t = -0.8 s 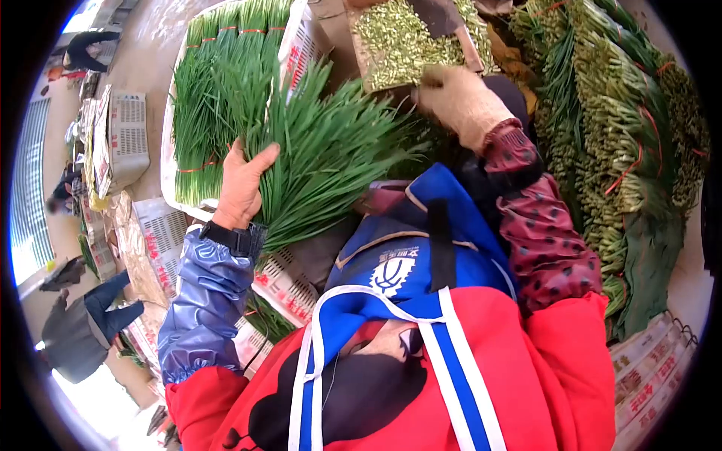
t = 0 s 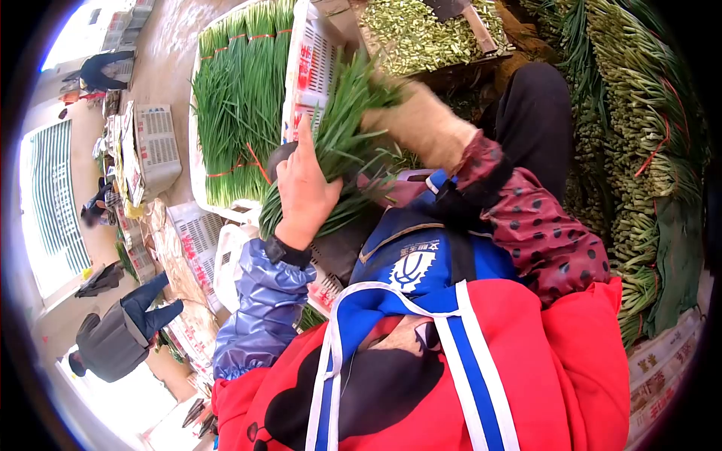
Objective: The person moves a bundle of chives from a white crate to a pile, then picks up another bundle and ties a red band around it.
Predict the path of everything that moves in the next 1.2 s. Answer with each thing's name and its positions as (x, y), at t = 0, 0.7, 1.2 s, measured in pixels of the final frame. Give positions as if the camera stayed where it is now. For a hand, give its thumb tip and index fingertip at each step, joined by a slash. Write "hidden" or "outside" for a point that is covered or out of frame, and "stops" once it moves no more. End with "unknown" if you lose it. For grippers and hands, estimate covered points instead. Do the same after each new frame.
loose-leafed bundle of green chives: (329, 152) (299, 150) (307, 169)
left hand: (341, 182)/(299, 118) (298, 166)/(292, 142) (305, 155)/(302, 126)
right hand: (348, 113)/(343, 90) (373, 114)/(374, 95) (318, 109)/(292, 62)

